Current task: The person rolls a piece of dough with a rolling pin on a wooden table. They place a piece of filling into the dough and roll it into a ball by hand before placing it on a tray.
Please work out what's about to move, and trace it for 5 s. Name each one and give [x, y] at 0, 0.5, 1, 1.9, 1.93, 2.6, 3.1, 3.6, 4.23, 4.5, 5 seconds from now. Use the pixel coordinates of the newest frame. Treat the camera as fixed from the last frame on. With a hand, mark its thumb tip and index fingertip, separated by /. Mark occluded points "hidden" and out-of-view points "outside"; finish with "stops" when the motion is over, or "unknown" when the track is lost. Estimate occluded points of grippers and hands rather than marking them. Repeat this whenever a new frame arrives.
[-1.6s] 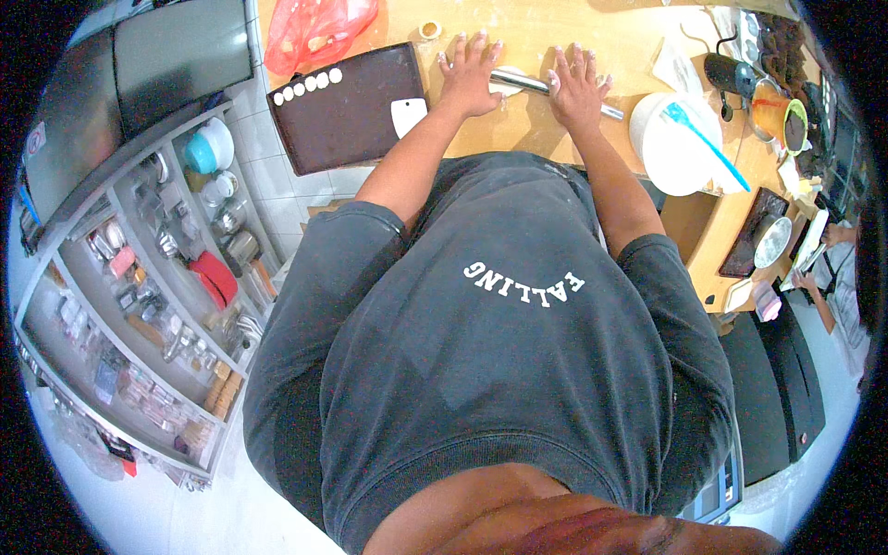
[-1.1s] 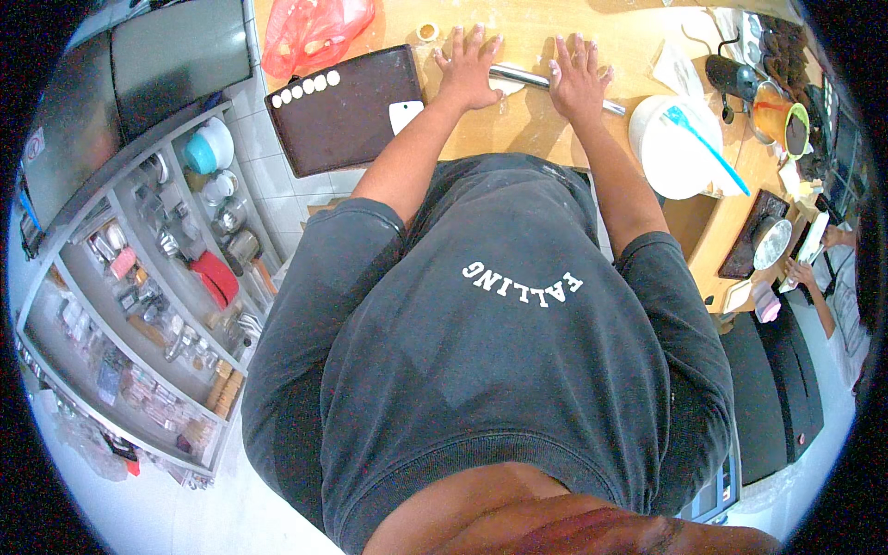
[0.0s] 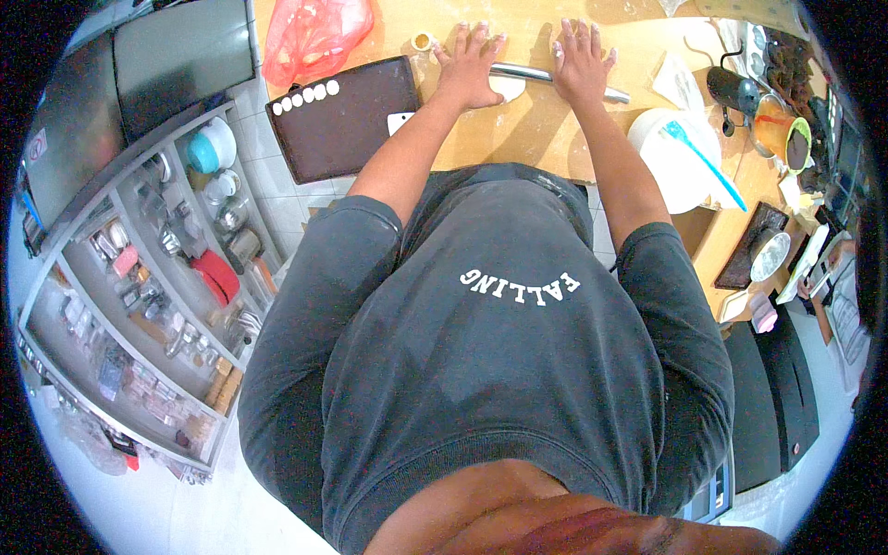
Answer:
metal rolling pin: [540, 75] [542, 71] [539, 67] [537, 46] [538, 46] [535, 89] [538, 79] [539, 67] [539, 74] [536, 77] [536, 89]
left hand: [498, 99]/[503, 37] [499, 100]/[490, 36] [509, 105]/[503, 66] [486, 40]/[477, 17] [486, 41]/[476, 18] [498, 107]/[486, 69] [517, 99]/[494, 52] [522, 77]/[501, 31] [511, 100]/[499, 43] unknown
right hand: [558, 46]/[564, 21] [560, 40]/[571, 20] [558, 41]/[574, 24] [549, 58]/[548, 38] [550, 57]/[550, 39] [549, 104]/[550, 87] [550, 92]/[553, 73] [554, 72]/[559, 51] [544, 87]/[559, 60] [541, 98]/[557, 69] unknown

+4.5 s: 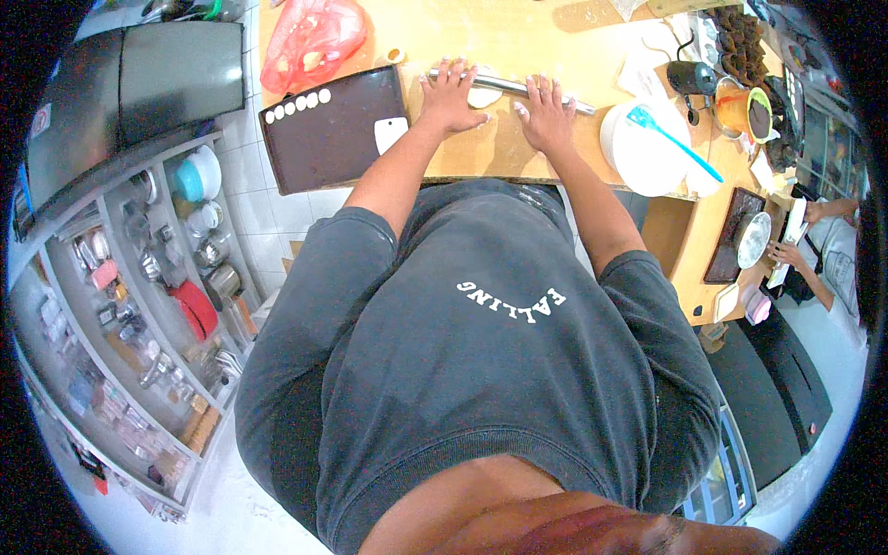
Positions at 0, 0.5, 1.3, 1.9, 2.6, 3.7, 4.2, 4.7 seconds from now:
metal rolling pin: [512, 86] [512, 96] [510, 109] [508, 119] [509, 120] [509, 119] [505, 134] [507, 131]

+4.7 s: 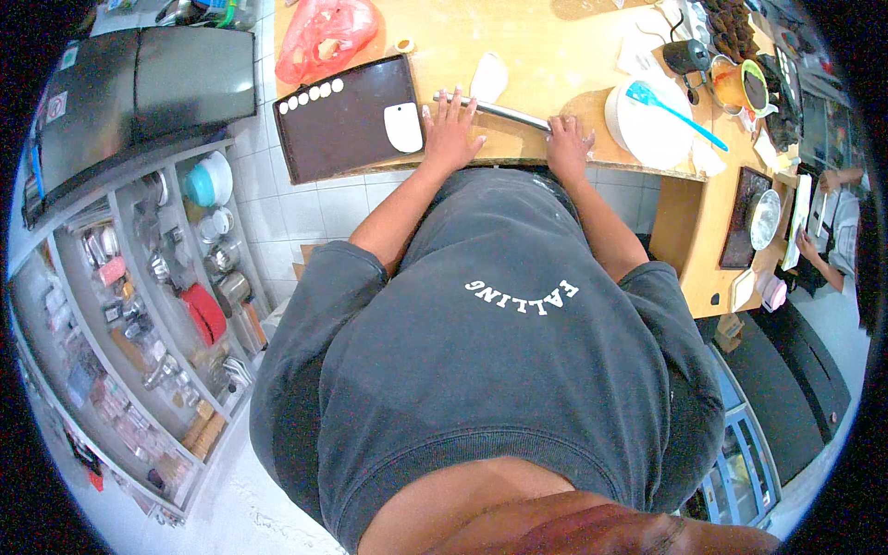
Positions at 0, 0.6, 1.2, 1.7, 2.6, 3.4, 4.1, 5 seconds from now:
metal rolling pin: [515, 115] [519, 105] [519, 95] [521, 84] [524, 60] [521, 65] [518, 49] [520, 70]
left hand: [481, 140]/[473, 97] [491, 119]/[474, 77] [496, 89]/[478, 56] [489, 60]/[481, 30] [496, 16]/outside [482, 32]/[472, 11] [470, 31]/[456, 10] [473, 57]/[462, 33]
right hand: [549, 137]/[551, 121] [543, 121]/[556, 98] [541, 106]/[554, 80] [540, 93]/[556, 70] [548, 46]/[563, 29] [544, 58]/[558, 41] [531, 50]/[545, 32] [533, 84]/[535, 69]

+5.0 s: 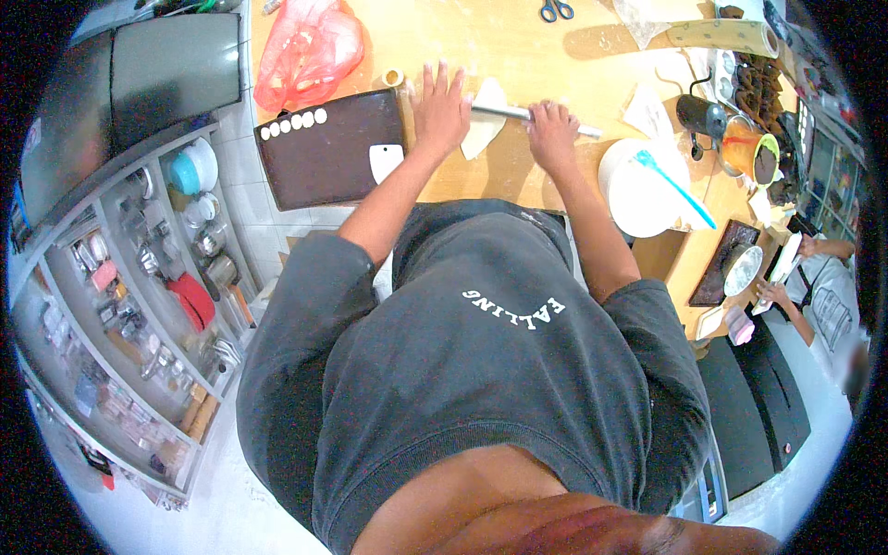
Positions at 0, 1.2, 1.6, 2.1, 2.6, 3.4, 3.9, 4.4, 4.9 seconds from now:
metal rolling pin: [516, 112] [509, 125] [513, 117] [515, 109] [517, 103] [518, 96] [519, 97] [519, 94] [522, 83]
left hand: [467, 96]/[458, 67] [476, 102]/[469, 71] [478, 85]/[472, 55] [483, 72]/[475, 41] [482, 60]/[472, 32] [483, 50]/[478, 35] [480, 53]/[474, 37] [476, 87]/[466, 62] [480, 67]/[469, 40]
right hand: [529, 125]/[533, 109] [512, 129]/[527, 101] [521, 112]/[535, 85] [531, 93]/[543, 68] [536, 82]/[548, 58] [536, 71]/[548, 51] [538, 70]/[551, 47] [532, 84]/[540, 64] [536, 69]/[543, 42]

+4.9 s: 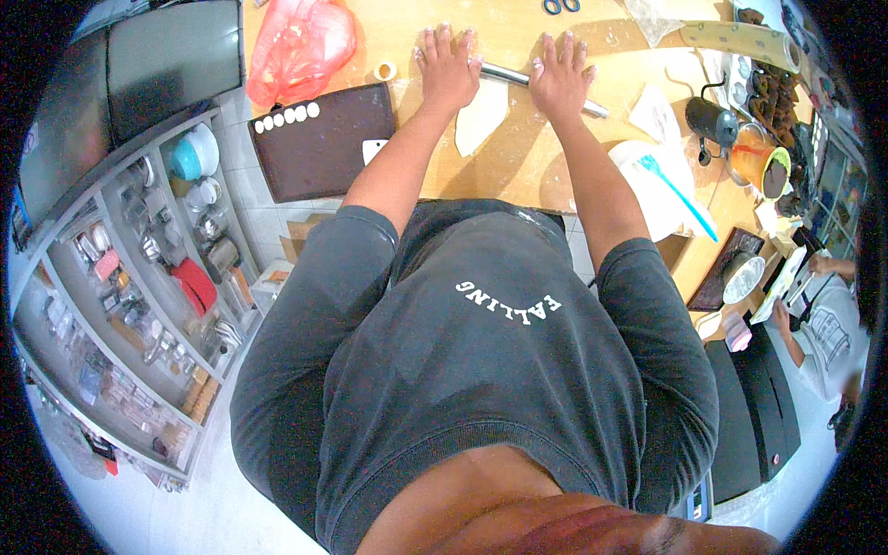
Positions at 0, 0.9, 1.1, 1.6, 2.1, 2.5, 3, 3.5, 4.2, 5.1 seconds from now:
metal rolling pin: [523, 78] [534, 66] [542, 74] [496, 149] [499, 141] [501, 136] [503, 126] [512, 112] [517, 84] [519, 64]
left hand: [479, 60]/[469, 32] [491, 17]/outside [498, 22]/outside [465, 141]/[456, 111] [470, 127]/[461, 94] unknown
right hand: [539, 63]/[548, 35] [539, 82]/[547, 69] [542, 87]/[549, 75] [509, 165]/[508, 146] [509, 154]/[512, 134] [511, 150]/[523, 124] [515, 141]/[533, 112] [514, 121]/[538, 82] [538, 70]/[556, 44] [546, 43]/[567, 24]

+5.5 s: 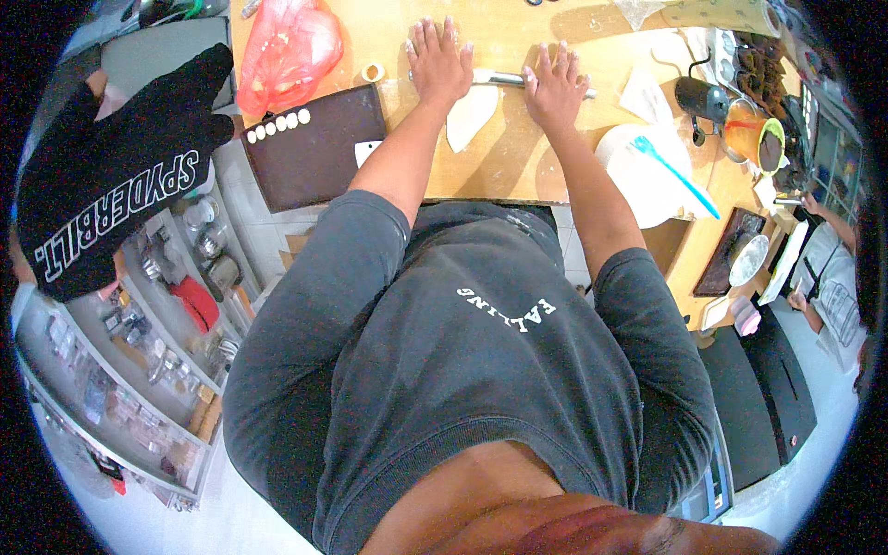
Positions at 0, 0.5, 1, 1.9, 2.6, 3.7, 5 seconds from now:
metal rolling pin: [504, 78] [498, 103] [493, 141] [492, 164] [551, 100] [529, 63] [542, 71]
left hand: [466, 47]/[445, 18] [457, 103]/[441, 71] [445, 161]/[435, 125] [443, 170]/[440, 139] [455, 146]/[457, 120] [452, 88]/[460, 80] [467, 86]/[472, 77]
right hand: [526, 70]/[544, 46] [523, 124]/[538, 97] [523, 165]/[536, 138] [529, 182]/[532, 167] [562, 160]/[573, 154] [535, 110]/[553, 91] [495, 97]/[492, 63]

